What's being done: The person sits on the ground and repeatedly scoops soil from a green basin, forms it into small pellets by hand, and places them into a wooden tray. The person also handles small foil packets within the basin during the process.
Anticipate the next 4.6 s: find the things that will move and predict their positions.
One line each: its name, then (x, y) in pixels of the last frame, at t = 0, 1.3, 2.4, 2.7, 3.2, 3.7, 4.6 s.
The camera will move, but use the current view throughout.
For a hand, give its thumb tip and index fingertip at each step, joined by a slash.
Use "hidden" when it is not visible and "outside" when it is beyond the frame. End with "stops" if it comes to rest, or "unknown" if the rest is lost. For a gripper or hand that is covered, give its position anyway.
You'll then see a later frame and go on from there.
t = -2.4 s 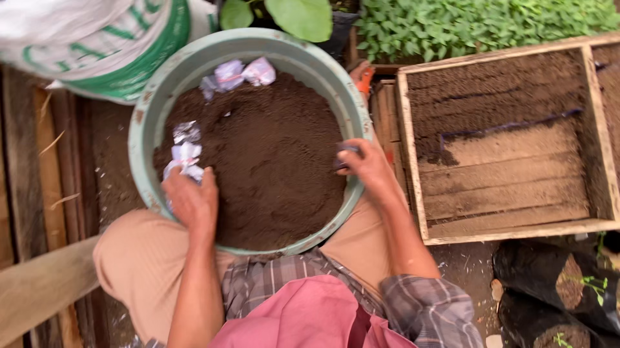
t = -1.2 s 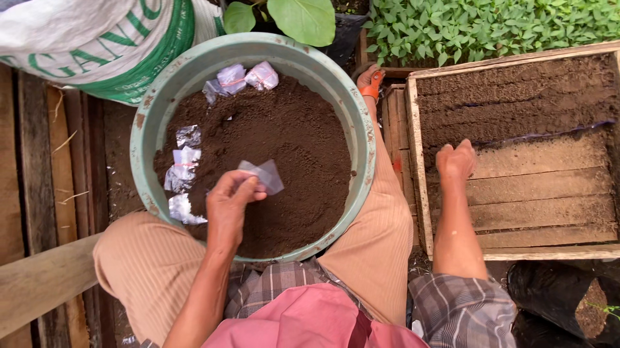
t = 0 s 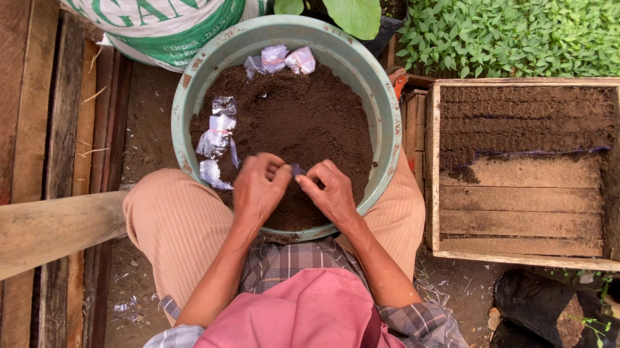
small clear plastic bag: (295, 171) (299, 169) (291, 166) (274, 158) (270, 155) (280, 160) (487, 162)
left hand: (288, 168)/(281, 165) (289, 165)/(290, 163) (272, 160)/(279, 154) (261, 153)/(264, 144) (261, 152)/(264, 145) (274, 156)/(278, 150) (242, 156)/(233, 150)
right hand: (299, 175)/(309, 183) (300, 108)/(297, 104) (299, 158)/(296, 155) (294, 161)/(289, 143) (285, 159)/(280, 149) (289, 153)/(290, 142) (486, 162)/(493, 160)

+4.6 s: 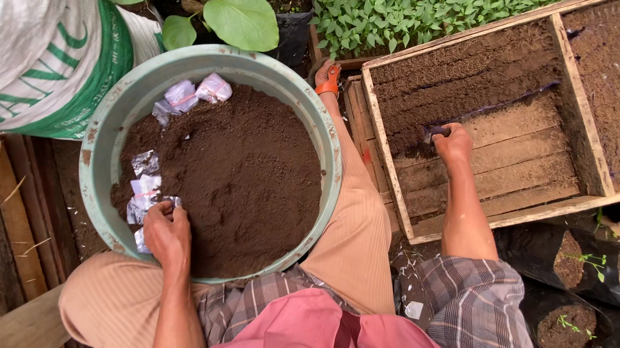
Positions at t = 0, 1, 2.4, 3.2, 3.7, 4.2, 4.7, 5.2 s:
small clear plastic bag: (170, 204) (194, 207) (176, 210) (210, 213) (249, 220) (252, 219) (240, 215) (231, 210)
left hand: (179, 210)/(169, 206) (179, 208)/(185, 206) (161, 212)/(161, 205) (205, 213)/(206, 206) (242, 214)/(245, 213) (246, 221)/(249, 221) (236, 222)/(236, 202) (217, 209)/(220, 195)
right hand: (437, 134)/(444, 128) (340, 141)/(336, 132) (192, 204)/(198, 195) (250, 191)/(246, 182) (274, 170)/(269, 177) (230, 171)/(223, 179) (246, 219)/(241, 209) (238, 202)/(229, 193)

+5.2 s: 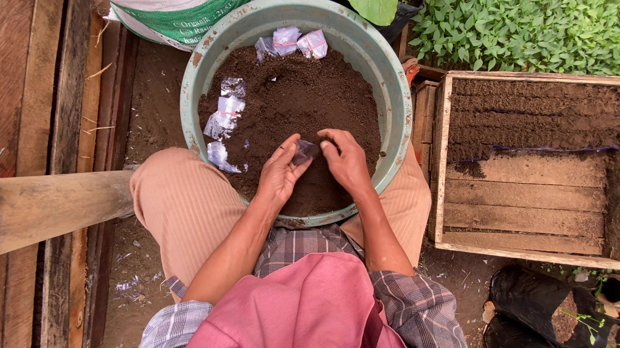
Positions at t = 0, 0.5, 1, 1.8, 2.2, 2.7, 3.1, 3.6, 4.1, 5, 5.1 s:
small clear plastic bag: (304, 152) (300, 146) (299, 148) (314, 152) (387, 147) (498, 156) hidden hidden hidden hidden hidden
small clear plastic bag: hidden hidden hidden hidden hidden hidden (255, 137) (314, 146) (304, 166) (310, 173) (309, 165)
left hand: (293, 146)/(296, 136) (290, 142)/(292, 135) (292, 144)/(294, 137) (308, 153)/(311, 145) (234, 146)/(224, 141) (218, 156)/(214, 150) (243, 133)/(242, 131) (299, 140)/(300, 137) (301, 146)/(303, 158) (306, 152)/(311, 166) (304, 146)/(308, 163)
right hand: (325, 142)/(319, 131) (312, 149)/(309, 138) (317, 159)/(318, 143) (303, 151)/(312, 137) (386, 143)/(388, 133) (500, 161)/(500, 153) (486, 151)/(492, 151) (405, 129)/(392, 130) (309, 170)/(310, 173) (318, 162)/(321, 172) (321, 156)/(317, 162)

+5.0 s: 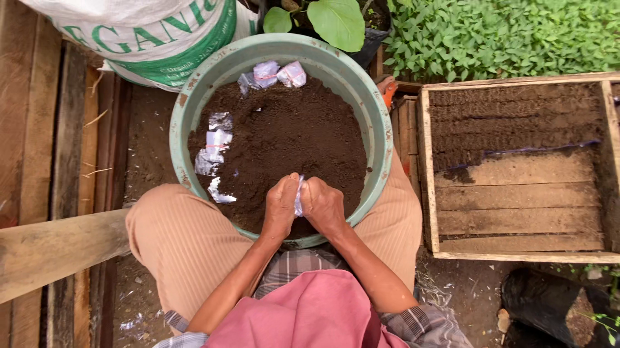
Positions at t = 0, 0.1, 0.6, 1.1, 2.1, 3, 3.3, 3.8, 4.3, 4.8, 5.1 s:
small clear plastic bag: (299, 196) (298, 188) (295, 187) (296, 185) (300, 182) (300, 171) (298, 165) (293, 161) (275, 178) (294, 202) (293, 202)
left hand: (294, 176)/(300, 189) (292, 171)/(297, 186) (291, 170)/(288, 182) (296, 176)/(292, 182) (290, 183)/(294, 184) (292, 170)/(294, 171) (291, 160)/(286, 169) (284, 158)/(284, 165) (265, 178)/(266, 182) (281, 200)/(285, 204) (283, 198)/(285, 203)
right hand: (305, 185)/(310, 195) (307, 179)/(306, 186) (311, 180)/(303, 178) (313, 181)/(306, 180) (299, 189)/(306, 192) (323, 113)/(322, 115) (313, 91)/(315, 83) (291, 115)/(294, 119) (300, 175)/(301, 158) (317, 179)/(318, 164) (323, 173)/(324, 161)

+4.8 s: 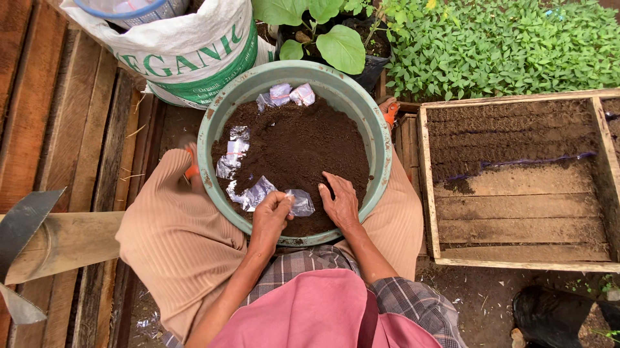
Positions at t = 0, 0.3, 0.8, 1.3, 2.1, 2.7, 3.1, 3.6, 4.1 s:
small clear plastic bag: (300, 202) (300, 203) (304, 181) (291, 166) (299, 182) (320, 185) (321, 192) (314, 186) (306, 181)
left hand: (289, 199)/(293, 203) (291, 199)/(293, 203) (296, 178)/(296, 185) (280, 168)/(284, 171) (289, 177)/(294, 179) (314, 177)/(317, 175) (306, 188)/(309, 190) (310, 185)/(305, 174) (297, 176)/(303, 171)
right hand: (322, 184)/(324, 172) (328, 179)/(329, 169) (328, 123)/(333, 116) (320, 139)/(320, 146) (340, 169)/(338, 170) (337, 137)/(331, 141) (329, 134)/(321, 136) (314, 168)/(310, 165) (316, 173)/(311, 170)

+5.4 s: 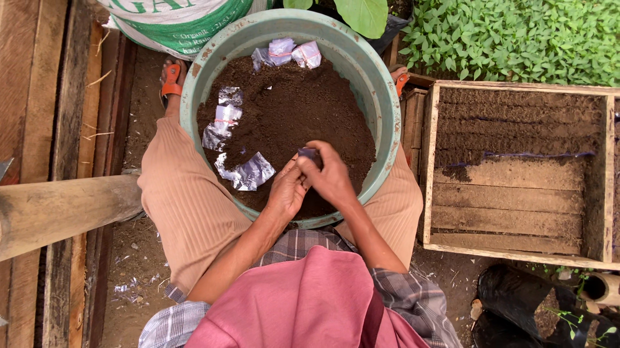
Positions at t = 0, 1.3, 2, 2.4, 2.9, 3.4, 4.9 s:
small clear plastic bag: (254, 172) (298, 143) (313, 160) (302, 168) (308, 166) (301, 164) (298, 160)
left hand: (301, 159)/(304, 152) (293, 147)/(286, 130) (311, 158)/(308, 154) (304, 166)/(301, 157) (307, 174)/(300, 171) (296, 162)/(299, 160) (292, 157)/(294, 162)
right hand: (300, 159)/(308, 143) (484, 161)/(485, 165) (335, 154)/(327, 142) (313, 160)/(319, 168) (308, 169)/(322, 177) (348, 131)/(342, 135) (294, 138)/(284, 139)

